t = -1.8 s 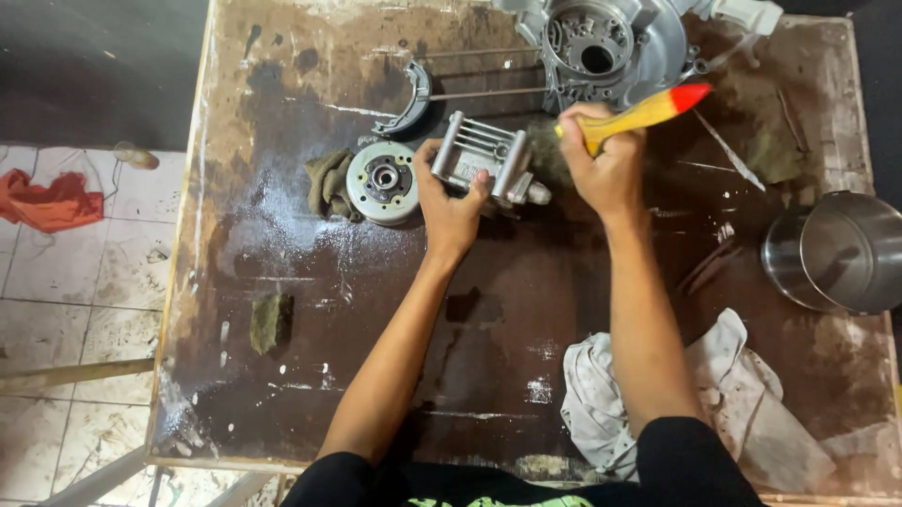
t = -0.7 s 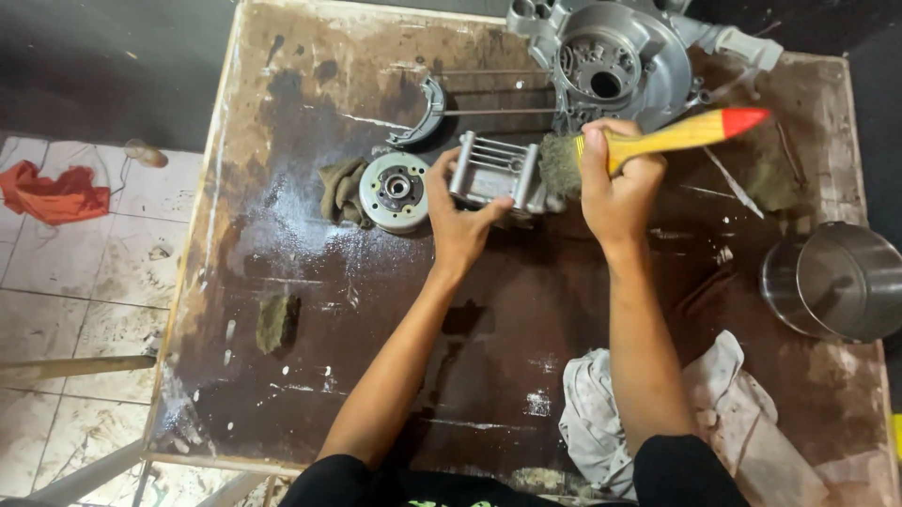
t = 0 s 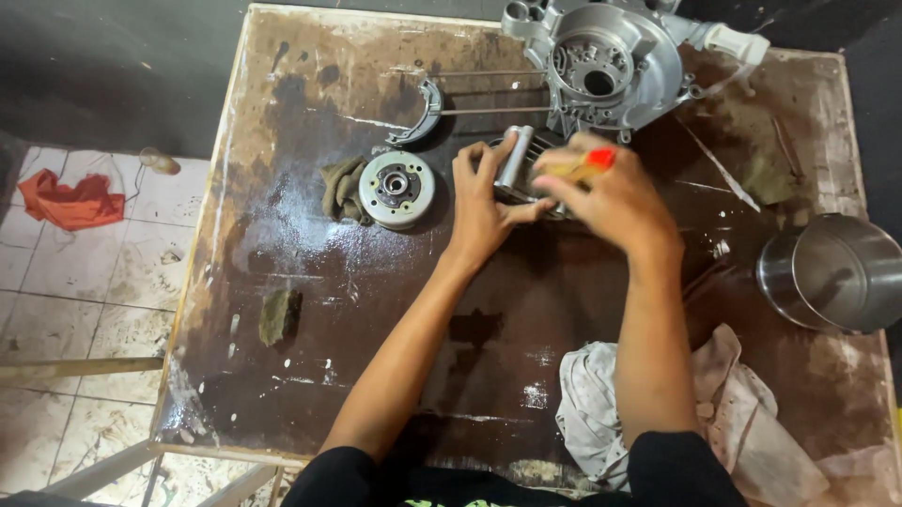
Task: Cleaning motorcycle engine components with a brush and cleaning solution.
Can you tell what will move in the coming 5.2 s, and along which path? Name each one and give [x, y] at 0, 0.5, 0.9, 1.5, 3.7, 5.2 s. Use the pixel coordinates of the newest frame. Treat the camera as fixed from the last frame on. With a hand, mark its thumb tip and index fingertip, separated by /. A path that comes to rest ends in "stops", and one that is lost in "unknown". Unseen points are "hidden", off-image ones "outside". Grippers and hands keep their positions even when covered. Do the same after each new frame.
yellow paintbrush with red tip: [578, 169] [605, 141] [595, 150] outside outside [587, 165]
right hand: [540, 185]/[542, 168] [567, 153]/[573, 159] [566, 156]/[570, 160] [892, 240]/outside outside [551, 146]/[558, 138]

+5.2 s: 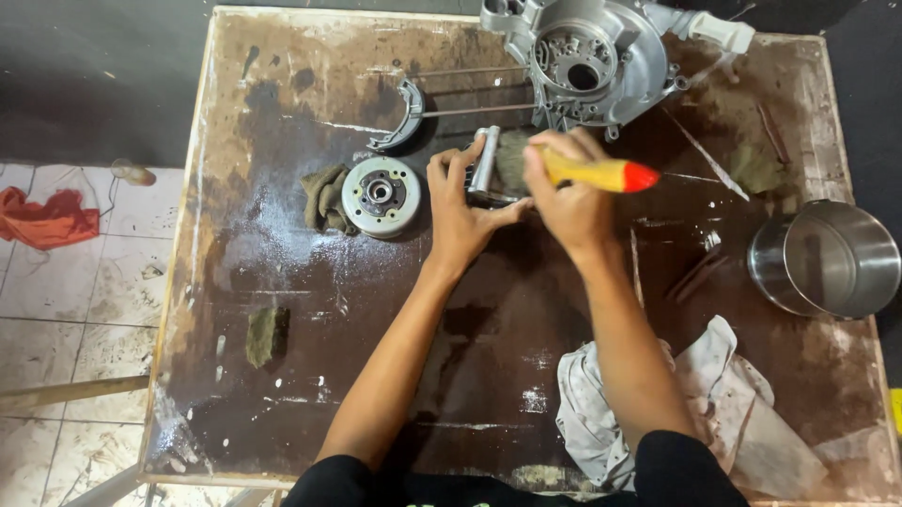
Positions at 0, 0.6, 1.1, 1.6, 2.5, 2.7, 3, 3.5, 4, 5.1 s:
yellow paintbrush with red tip: [575, 170] [564, 110] [502, 130] [538, 162] [576, 191] [643, 173] [584, 161] [605, 162] [595, 162] [628, 156]
finned silver engine cylinder: [505, 166] [524, 182] [503, 186] [506, 186] [511, 181] stops
left hand: [527, 208]/[480, 137] [532, 211]/[487, 148] [533, 215]/[485, 146] [536, 229]/[480, 149] [536, 223]/[472, 148] [538, 223]/[471, 149] [538, 222]/[472, 152] [534, 227]/[480, 155] [537, 223]/[486, 166] [539, 221]/[484, 175]
right hand: [537, 152]/[544, 144] [516, 120]/[520, 117] [485, 151]/[492, 152] [498, 167]/[506, 161] [531, 194]/[535, 183] [584, 172]/[590, 167] [547, 160]/[563, 167] [566, 163]/[579, 166] [552, 167]/[564, 166] [574, 152]/[586, 154]

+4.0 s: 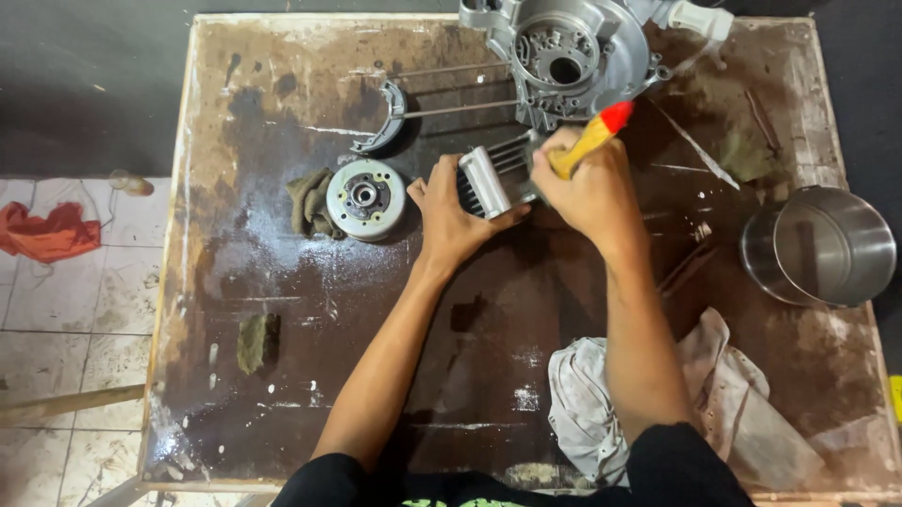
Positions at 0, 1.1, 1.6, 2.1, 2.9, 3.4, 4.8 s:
yellow paintbrush with red tip: [578, 151] [609, 143] [571, 153] [607, 164] [616, 151] [582, 151] [900, 223]
right hand: [535, 158]/[547, 156] [555, 142]/[567, 142] [519, 156]/[528, 152] [541, 181]/[539, 162] [542, 171]/[570, 140] [539, 183]/[569, 145] [901, 217]/outside

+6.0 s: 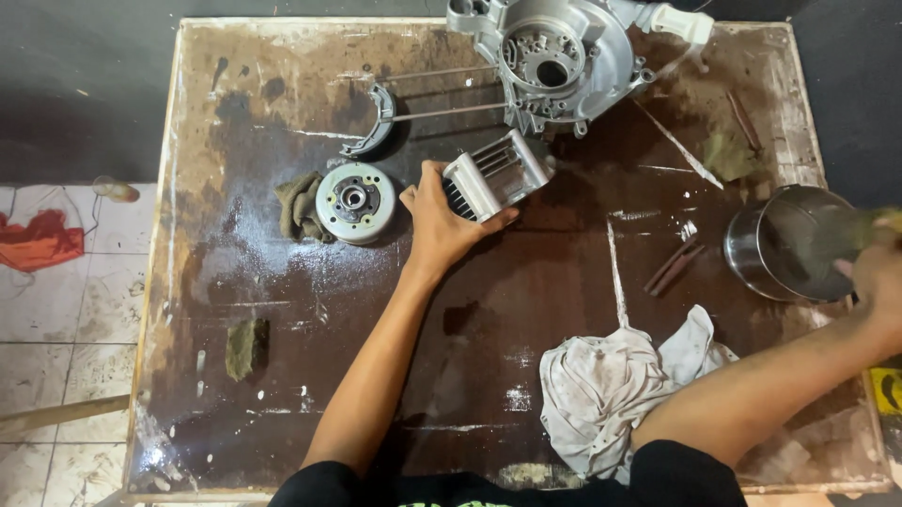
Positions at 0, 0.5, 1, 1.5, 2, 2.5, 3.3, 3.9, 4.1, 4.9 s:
yellow paintbrush with red tip: hidden [876, 229] [877, 203] [607, 149] [623, 141] [573, 215] [633, 191] [583, 201] [522, 244] [565, 183]
finned silver engine cylinder: [498, 175] [498, 173] [497, 180] [495, 182] [499, 181] [492, 187] [471, 189] [463, 194] [474, 186] [475, 195]
left hand: [512, 217]/[452, 170] [513, 219]/[455, 172] [509, 223]/[455, 170] [499, 224]/[461, 151] [465, 209]/[475, 139] [455, 204]/[472, 142] [434, 191]/[433, 126] [457, 195]/[426, 140] [497, 232]/[428, 144] [504, 237]/[432, 151]

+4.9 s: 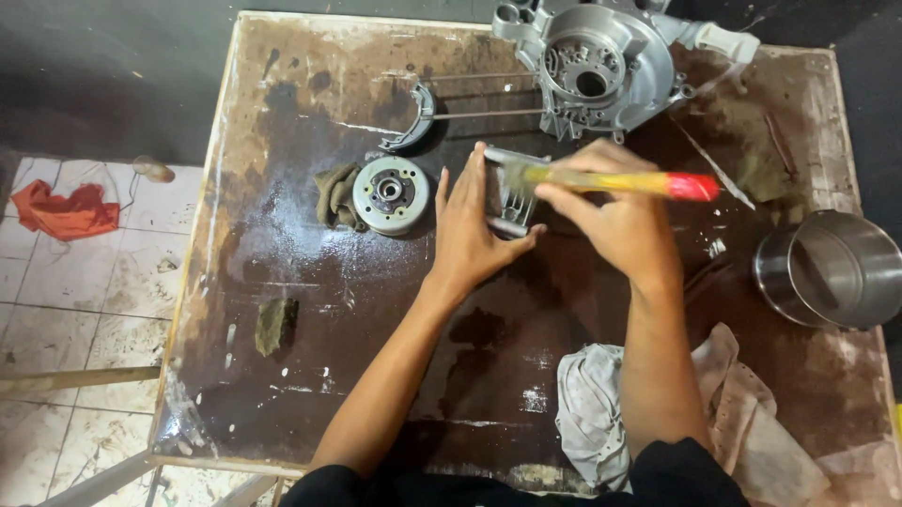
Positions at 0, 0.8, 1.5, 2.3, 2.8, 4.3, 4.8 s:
yellow paintbrush with red tip: [606, 182] [545, 158] [530, 165] [529, 154] [580, 226] [571, 193] [582, 163]
finned silver engine cylinder: [513, 192] [512, 189] [517, 180] [514, 175] [521, 172] [486, 162] [494, 167]
left hand: [538, 235]/[476, 146] [536, 238]/[482, 145] [531, 229]/[488, 137] [532, 227]/[486, 135] [530, 222]/[490, 134] [510, 190]/[465, 139] [524, 201]/[465, 142]
right hand: [540, 191]/[551, 170] [516, 185]/[526, 176] [519, 180]/[522, 163] [522, 171]/[522, 155] [532, 203]/[540, 197] [519, 196]/[525, 188] [525, 174]/[527, 174]

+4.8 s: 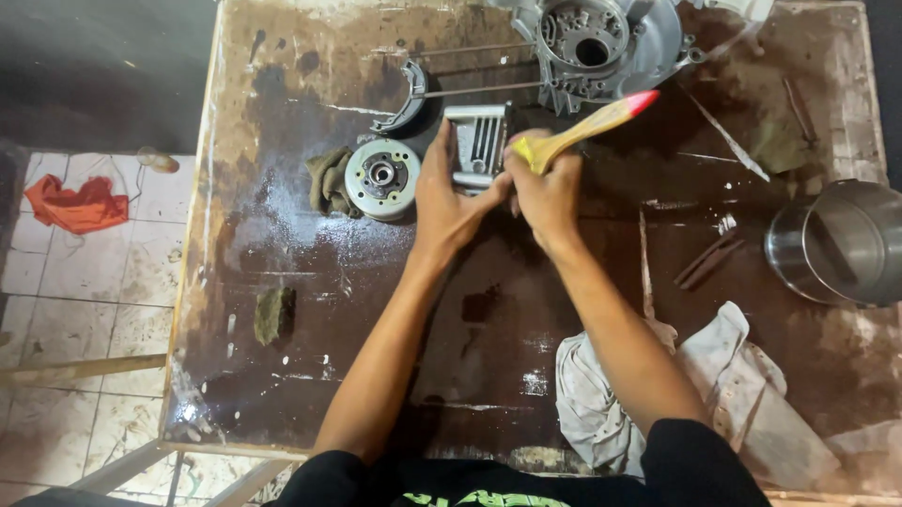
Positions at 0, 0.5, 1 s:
yellow paintbrush with red tip: [571, 137] [579, 155] [576, 159]
right hand: [511, 151]/[513, 151] [557, 159]/[556, 151] [555, 153]/[553, 149]

